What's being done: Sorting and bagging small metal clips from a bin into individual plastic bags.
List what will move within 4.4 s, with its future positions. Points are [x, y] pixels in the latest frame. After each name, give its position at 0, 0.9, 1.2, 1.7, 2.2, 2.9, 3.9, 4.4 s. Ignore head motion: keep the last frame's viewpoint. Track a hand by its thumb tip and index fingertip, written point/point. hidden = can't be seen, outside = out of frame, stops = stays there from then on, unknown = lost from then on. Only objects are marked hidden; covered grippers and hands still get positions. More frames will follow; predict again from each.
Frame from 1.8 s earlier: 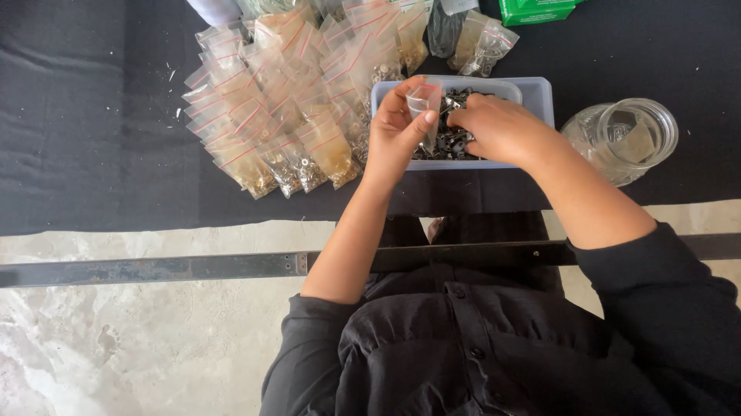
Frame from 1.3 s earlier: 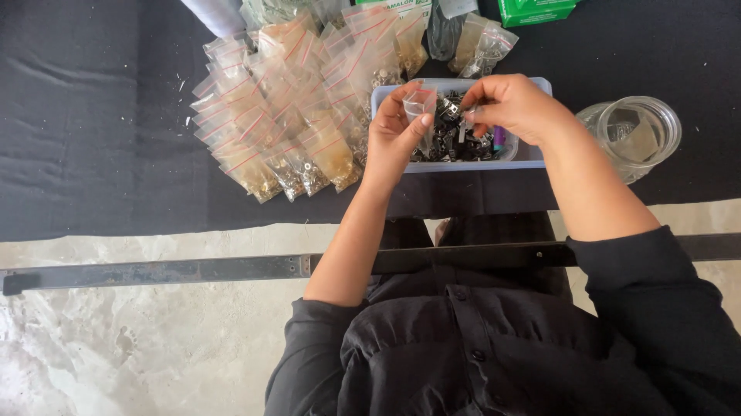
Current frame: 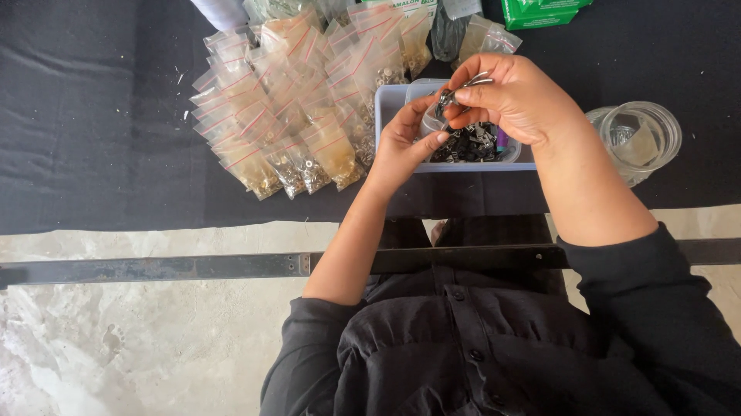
small clear zip bag: [434, 119] [434, 120] [432, 122] [433, 122] [431, 122] [430, 123] [421, 111] [437, 132]
left hand: [446, 135]/[440, 97] [444, 134]/[438, 99] [442, 133]/[439, 103] [442, 133]/[438, 104] [441, 133]/[436, 108] [449, 136]/[442, 130] [413, 111]/[433, 85] [460, 141]/[455, 122]
right hand: [456, 94]/[453, 90] [460, 108]/[434, 107] [448, 112]/[433, 114] [455, 109]/[434, 114] [448, 108]/[426, 110] [438, 112]/[431, 110] [482, 113]/[485, 110] [489, 107]/[481, 94]

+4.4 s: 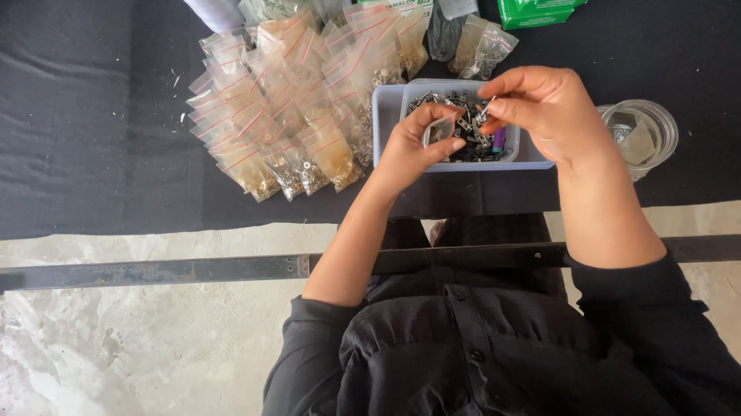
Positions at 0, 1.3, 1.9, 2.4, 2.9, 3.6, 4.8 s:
small clear zip bag: [438, 132] [434, 121] [405, 115] [446, 128] [449, 129] [450, 129] [444, 122]
bunch of small metal clips: [484, 112] [463, 106] hidden hidden hidden hidden hidden
bunch of small metal clips: hidden hidden hidden [480, 96] [459, 112] [455, 103] hidden
left hand: [460, 140]/[455, 121] [461, 129]/[448, 117] [436, 117]/[425, 103] [470, 136]/[456, 127] [472, 140]/[460, 122] [475, 143]/[475, 132] [435, 123]/[450, 110]
right hand: [489, 106]/[482, 93] [472, 103]/[469, 100] [439, 148]/[440, 145] [485, 98]/[477, 89] [466, 118]/[455, 110] [470, 131]/[466, 135] [482, 95]/[473, 93]

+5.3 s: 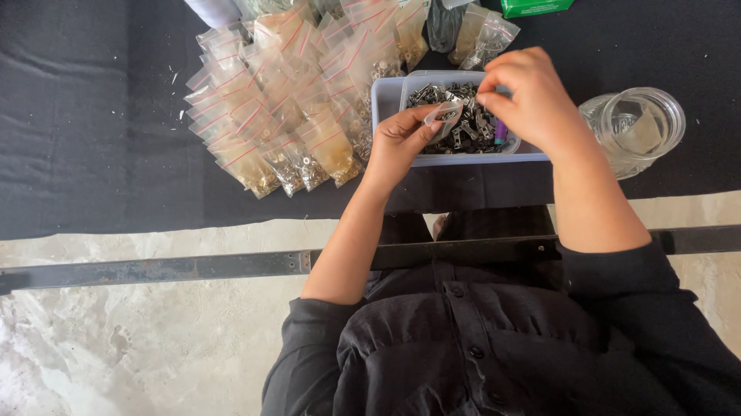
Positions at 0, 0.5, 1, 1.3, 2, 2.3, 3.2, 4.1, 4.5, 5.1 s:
small clear zip bag: [443, 119] [442, 117] [433, 117] [438, 113] [437, 116] [434, 118] [428, 111] [489, 56] outside [482, 41]
left hand: [438, 123]/[446, 108] [439, 123]/[445, 107] [438, 123]/[446, 107] [430, 119]/[446, 109] [431, 118]/[440, 103] [433, 122]/[440, 105] [419, 111]/[435, 93] [451, 145]/[433, 95] [483, 194]/[491, 166] [485, 194]/[493, 171]
right hand: [480, 96]/[484, 100] [459, 98]/[465, 99] [441, 124]/[441, 110] [454, 100]/[447, 91] [470, 98]/[470, 88] [450, 106]/[446, 97] [444, 114]/[446, 68] [517, 25]/[518, 33] outside [508, 29]/[503, 29]

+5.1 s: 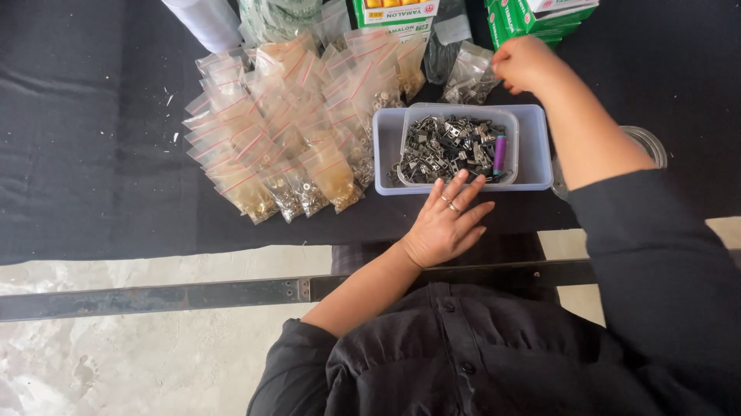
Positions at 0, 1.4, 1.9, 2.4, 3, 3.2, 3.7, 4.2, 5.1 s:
small clear zip bag: hidden [629, 159] [580, 125] [474, 151] [471, 169] [462, 186] [460, 222] [465, 243] [420, 201]
left hand: [483, 226]/[490, 204] [477, 226]/[483, 212] [487, 217]/[485, 186] [488, 194]/[487, 164] [471, 182]/[461, 177] [464, 187]/[456, 181] [465, 219]/[463, 205] [470, 248]/[475, 221] [419, 200]/[431, 166]
right hand: [497, 69]/[492, 68] [650, 150]/[635, 151] [606, 149]/[570, 148] [493, 157]/[485, 159] [481, 197]/[487, 174] [480, 191]/[476, 181] [466, 220]/[459, 214] [474, 252]/[454, 242] [460, 163]/[452, 160]

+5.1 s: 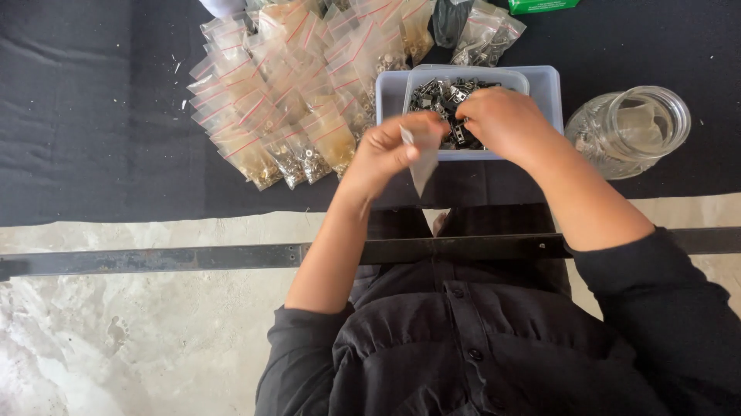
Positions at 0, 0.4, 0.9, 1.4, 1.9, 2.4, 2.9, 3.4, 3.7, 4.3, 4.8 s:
small clear zip bag: [420, 155] [418, 110] [419, 109] [437, 106] [442, 116] [442, 125] [443, 123] [441, 121] [440, 120] [441, 113] [429, 113]
left hand: [418, 153]/[434, 119] [421, 111]/[421, 68] [428, 125]/[422, 79] [448, 122]/[439, 79] [453, 129]/[449, 91] [458, 136]/[454, 96] [456, 137]/[452, 96] [455, 134]/[452, 97] [454, 133]/[453, 97] [448, 129]/[447, 93] [452, 134]/[453, 121]
right hand: [469, 123]/[461, 121] [470, 111]/[466, 111] [448, 122]/[442, 122] [484, 99]/[478, 89] [492, 92]/[475, 77] [476, 95]/[467, 82] [450, 103]/[445, 100] [454, 107]/[441, 106] [462, 109]/[443, 112] [467, 110]/[449, 117] [448, 111]/[444, 118]

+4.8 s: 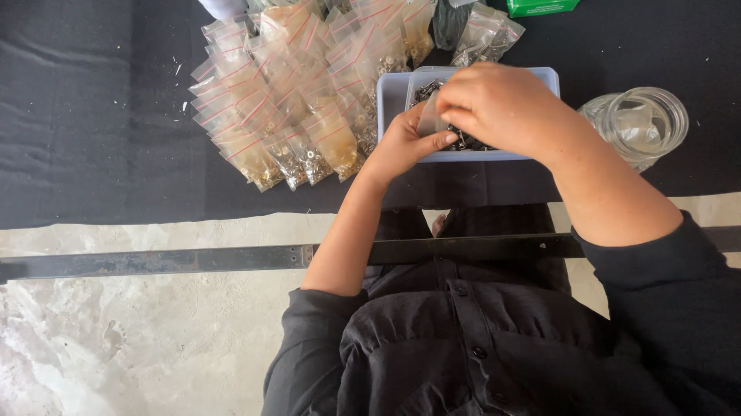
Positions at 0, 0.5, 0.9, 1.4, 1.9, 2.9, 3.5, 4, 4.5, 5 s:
small clear zip bag: [432, 114] [413, 104] [417, 105] [427, 106] [429, 109] [420, 108] [427, 110] [416, 111] stops
bunch of small metal clips: hidden hidden hidden [512, 80] hidden hidden hidden [495, 76] hidden hidden
left hand: [455, 135]/[456, 122] [422, 102]/[439, 90] [394, 93]/[439, 83] [408, 102]/[438, 91] [424, 114]/[433, 100] [423, 111]/[418, 85] [433, 116]/[428, 83] [418, 113]/[411, 83] stops
right hand: [451, 112]/[447, 119] [463, 134]/[467, 131] [468, 123]/[467, 127] [504, 65]/[507, 60] [476, 97]/[476, 94] [461, 82]/[461, 84] [471, 100]/[467, 95] [504, 54]/[491, 59] [433, 105]/[441, 91] [436, 115]/[437, 108]

